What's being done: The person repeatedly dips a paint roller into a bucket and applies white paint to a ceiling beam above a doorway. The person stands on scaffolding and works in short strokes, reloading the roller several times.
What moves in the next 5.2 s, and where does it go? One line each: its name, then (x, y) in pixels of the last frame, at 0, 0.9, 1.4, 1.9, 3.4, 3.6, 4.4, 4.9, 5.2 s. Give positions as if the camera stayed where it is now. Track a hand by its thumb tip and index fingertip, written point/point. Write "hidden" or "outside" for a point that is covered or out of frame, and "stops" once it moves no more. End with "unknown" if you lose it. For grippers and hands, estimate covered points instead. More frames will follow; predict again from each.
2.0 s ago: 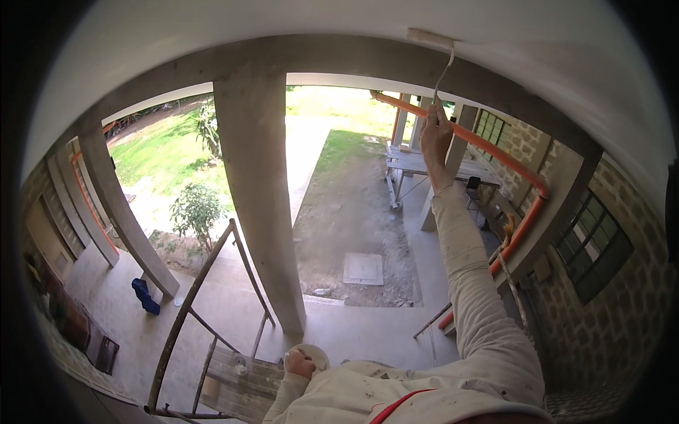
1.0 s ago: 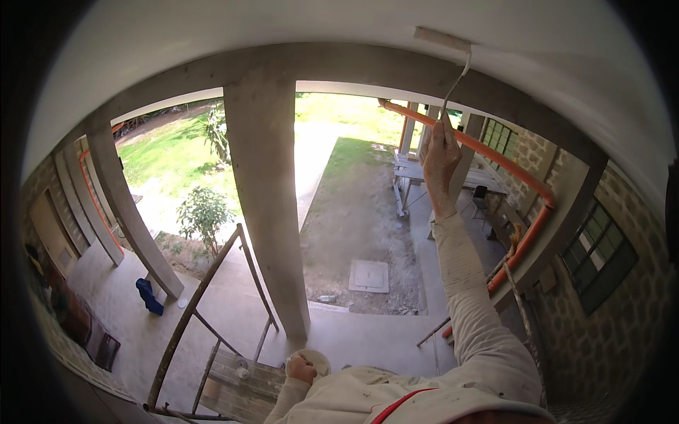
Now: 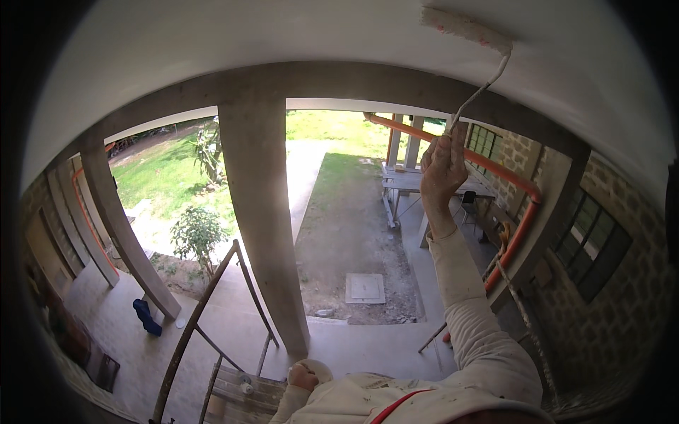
small paint roller: (468, 30) (402, 64) (396, 64) (423, 43) (398, 58) (392, 61) (390, 59) (413, 33) (438, 16)
right hand: (442, 138)/(450, 118) (406, 117)/(407, 111) (402, 114)/(402, 107) (418, 139)/(421, 123) (400, 122)/(402, 114) (397, 116)/(397, 109) (393, 121)/(393, 112) (405, 136)/(411, 119) (420, 143)/(433, 118)

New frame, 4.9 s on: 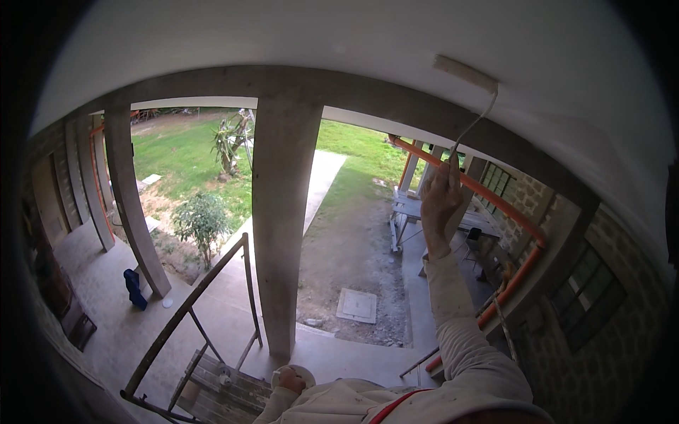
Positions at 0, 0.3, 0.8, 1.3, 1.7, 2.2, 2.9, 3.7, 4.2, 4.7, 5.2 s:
small paint roller: (467, 73) (495, 65) (479, 85) (365, 280) (341, 324) (341, 350) hidden hidden hidden hidden hidden
small white paint bucket: (295, 379) (296, 383) (297, 383) (294, 387) (300, 388) (327, 377) (345, 379) (347, 383) stops
left hand: (301, 381)/(296, 380) (299, 382)/(295, 380) (300, 383)/(297, 380) (296, 389)/(295, 384) (301, 376)/(302, 374) (330, 363)/(332, 364) (365, 369)/(362, 368) (368, 373)/(365, 374) stops
right hand: (443, 165)/(450, 151) (459, 173)/(473, 153) (462, 180)/(464, 165) (369, 333)/(370, 329) (364, 370)/(367, 365) (385, 379)/(385, 374) (372, 382)/(372, 384) (380, 391)/(381, 392) (377, 393)/(383, 393) stops

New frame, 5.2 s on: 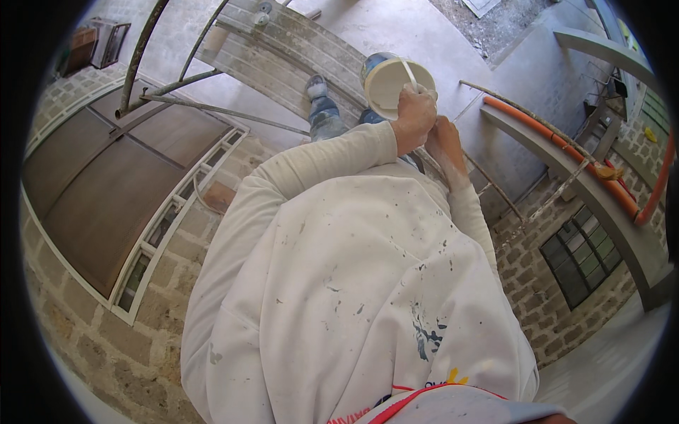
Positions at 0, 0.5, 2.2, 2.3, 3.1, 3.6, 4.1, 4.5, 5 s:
small paint roller: hidden hidden hidden hidden (433, 118) (435, 108) (428, 109) (451, 100) hidden
small white paint bucket: (400, 89) (398, 87) (403, 90) (403, 90) (413, 91) (424, 90) (412, 88) (397, 83) (389, 79)
left hand: (435, 95)/(429, 92) (433, 92)/(428, 89) (438, 93)/(432, 91) (437, 93)/(432, 91) (437, 87)/(435, 86) (427, 70)/(431, 77) (416, 67)/(417, 69) (400, 61)/(404, 67) (403, 69)/(400, 70)
right hand: (420, 123)/(425, 123) (428, 124)/(427, 125) (429, 116)/(427, 116) (429, 117)/(427, 118) (448, 131)/(444, 127) (462, 146)/(458, 136) (458, 169)/(453, 158) (461, 191)/(460, 174) (586, 204)/(598, 183)

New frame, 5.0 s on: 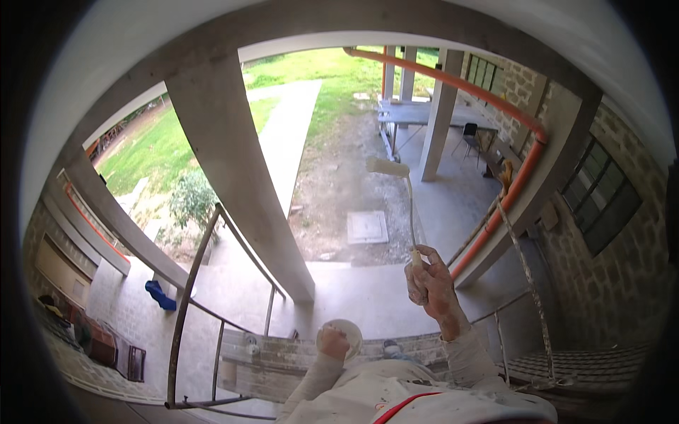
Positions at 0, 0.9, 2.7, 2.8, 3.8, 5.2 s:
small paint roller: (388, 167) outside outside outside outside outside
small white paint bucket: (339, 339) (347, 321) (337, 333) (337, 333) (334, 334) (341, 336)
left hand: (341, 327)/(341, 330) (351, 319)/(348, 314) (338, 326)/(334, 322) stops
right hand: (417, 262)/(413, 246) (450, 60)/(448, 45) (410, 26)/(411, 33) (412, 25)/(410, 32) (485, 99)/(485, 71) (437, 52)/(433, 42)

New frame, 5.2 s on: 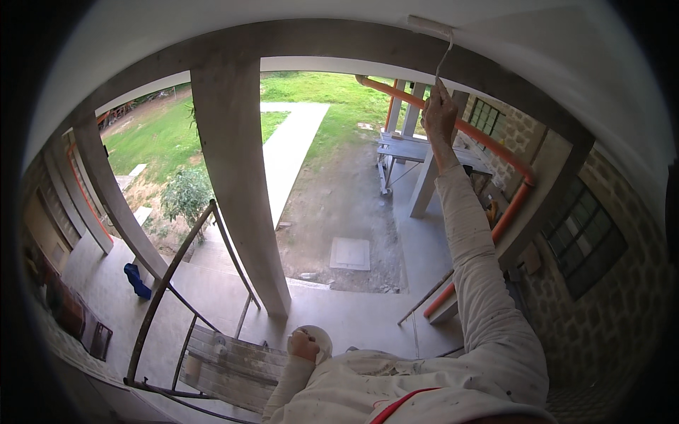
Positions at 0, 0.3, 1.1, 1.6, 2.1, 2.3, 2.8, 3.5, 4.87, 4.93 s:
small paint roller: (431, 26) (418, 30) (436, 23) (482, 7) outside (496, 4) (507, 1) outside (414, 32) (413, 32)
right hand: (434, 89)/(433, 80) (423, 76)/(421, 71) (434, 95)/(435, 84) (457, 118)/(465, 99) (480, 130)/(498, 106) (468, 120)/(482, 98) (469, 122)/(487, 98) (477, 127)/(497, 103) (420, 71)/(413, 75) (419, 69)/(413, 73)

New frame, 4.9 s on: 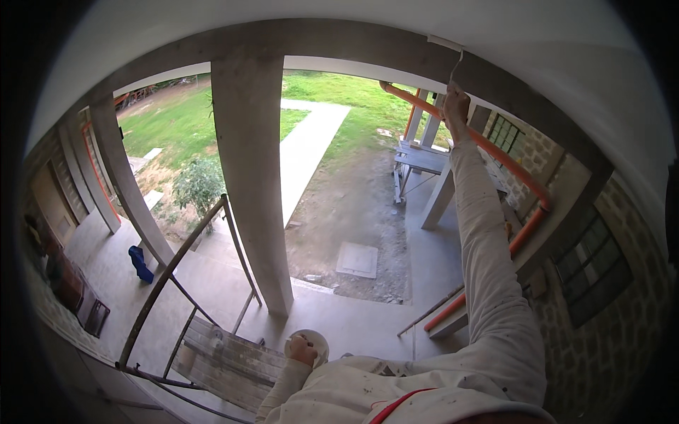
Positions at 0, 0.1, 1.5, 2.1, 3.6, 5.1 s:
small paint roller: (446, 43) (445, 43) (574, 13) (494, 19) (445, 34) outside
right hand: (449, 85)/(442, 88) (448, 82)/(441, 85) (509, 161)/(532, 133) (470, 127)/(479, 108) (442, 97)/(438, 89) (476, 142)/(498, 112)

